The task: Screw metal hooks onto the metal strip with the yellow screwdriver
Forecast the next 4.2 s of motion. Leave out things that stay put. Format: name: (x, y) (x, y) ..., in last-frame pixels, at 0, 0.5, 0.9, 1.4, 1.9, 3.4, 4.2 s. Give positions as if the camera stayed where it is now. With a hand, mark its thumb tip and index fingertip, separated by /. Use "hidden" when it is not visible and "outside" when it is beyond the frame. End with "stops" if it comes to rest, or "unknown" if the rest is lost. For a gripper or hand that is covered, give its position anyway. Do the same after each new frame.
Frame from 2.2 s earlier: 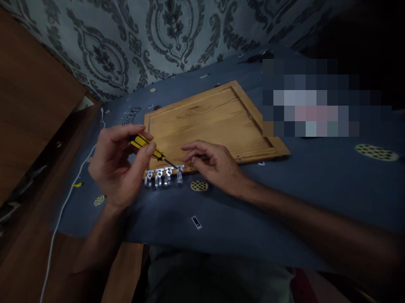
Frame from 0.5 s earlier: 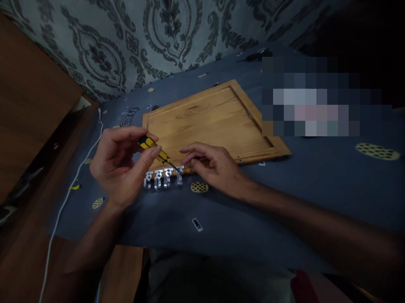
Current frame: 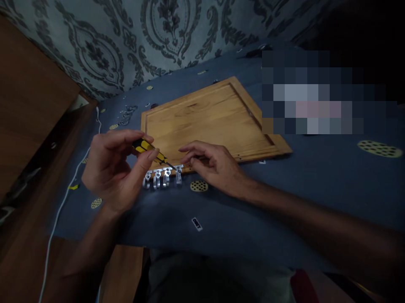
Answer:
yellow and black screwdriver: (158, 156) (158, 156) (160, 155) (155, 152) (147, 146) (156, 155) (152, 153)
left hand: (159, 147)/(147, 134) (160, 148)/(146, 135) (161, 149)/(150, 137) (168, 150)/(157, 131) (148, 133)/(136, 117) (168, 150)/(152, 131) (153, 143)/(142, 126)

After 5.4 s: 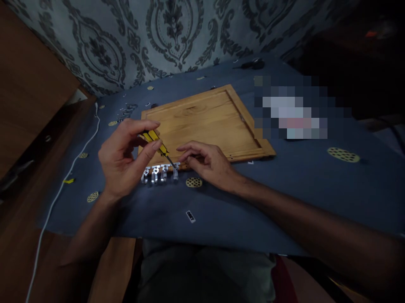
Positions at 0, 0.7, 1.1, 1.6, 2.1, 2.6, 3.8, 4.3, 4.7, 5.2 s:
left hand: (162, 141)/(160, 125) (165, 145)/(158, 126) (161, 142)/(161, 125) (164, 145)/(162, 128) (163, 142)/(155, 132) (163, 142)/(160, 133) (160, 143)/(154, 122) (164, 146)/(156, 124) (166, 148)/(158, 124) (165, 145)/(162, 125)
right hand: (187, 160)/(175, 152) (187, 160)/(175, 153) (186, 160)/(174, 153) (186, 160)/(174, 153) (186, 161)/(174, 153) (187, 165)/(173, 158) (187, 165)/(173, 159) stops

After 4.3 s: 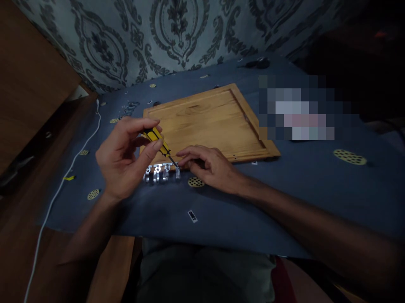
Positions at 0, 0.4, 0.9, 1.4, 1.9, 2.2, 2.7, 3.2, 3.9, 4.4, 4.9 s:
left hand: (169, 144)/(161, 121) (170, 147)/(164, 121) (170, 143)/(168, 122) (165, 142)/(167, 121) (167, 143)/(168, 121) (168, 145)/(168, 123) (167, 144)/(168, 122) (174, 148)/(171, 128) (169, 145)/(174, 129) (163, 141)/(163, 124) (167, 145)/(167, 126)

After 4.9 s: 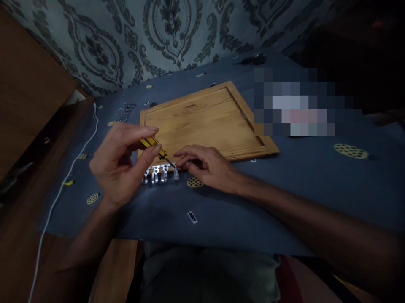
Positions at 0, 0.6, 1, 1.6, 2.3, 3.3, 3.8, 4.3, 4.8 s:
yellow and black screwdriver: (158, 151) (159, 151) (160, 151) (161, 150) (159, 149) (162, 151) (163, 150) (162, 150) (146, 149)
left hand: (162, 146)/(159, 128) (163, 146)/(161, 128) (163, 145)/(164, 131) (162, 146)/(167, 127) (163, 147)/(161, 129) (166, 149)/(168, 131) (162, 148)/(167, 131) (159, 149)/(166, 136) (156, 146)/(149, 123)

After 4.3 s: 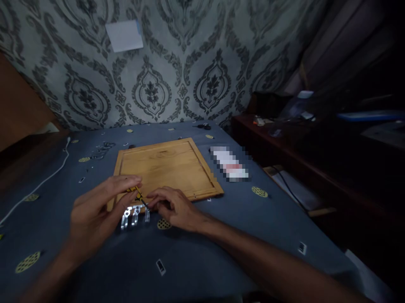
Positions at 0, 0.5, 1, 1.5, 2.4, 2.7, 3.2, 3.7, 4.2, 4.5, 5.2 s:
yellow and black screwdriver: (137, 194) (124, 193) (123, 192) (127, 193) (134, 192) (135, 192) (140, 187) (151, 181) (150, 184) stops
left hand: (134, 193)/(142, 183) (132, 190)/(130, 174) (128, 187)/(127, 171) (132, 190)/(131, 173) (136, 189)/(137, 175) (138, 191)/(138, 176) (142, 198)/(129, 168) (155, 224)/(148, 203) (153, 220)/(150, 205) stops
right hand: (159, 207)/(144, 200) (158, 206)/(144, 200) (155, 205)/(144, 199) (156, 205)/(143, 199) (158, 207)/(143, 198) (149, 198)/(141, 193) (137, 193)/(136, 190) (142, 186)/(149, 188) (142, 189)/(148, 190) stops

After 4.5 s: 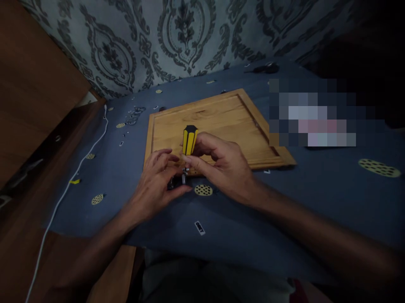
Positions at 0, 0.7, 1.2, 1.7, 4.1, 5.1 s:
yellow and black screwdriver: (188, 150) (190, 149) (188, 150) (179, 156) (172, 153) (174, 155)
left hand: (190, 186)/(187, 172) (191, 187)/(186, 173) (191, 185)/(187, 171) (185, 155)/(182, 133) (152, 142)/(159, 111) (169, 153)/(176, 126)
right hand: (183, 154)/(188, 157) (183, 153)/(188, 156) (181, 158)/(188, 160) (177, 168)/(180, 169) (199, 174)/(181, 161) (200, 175)/(181, 162)

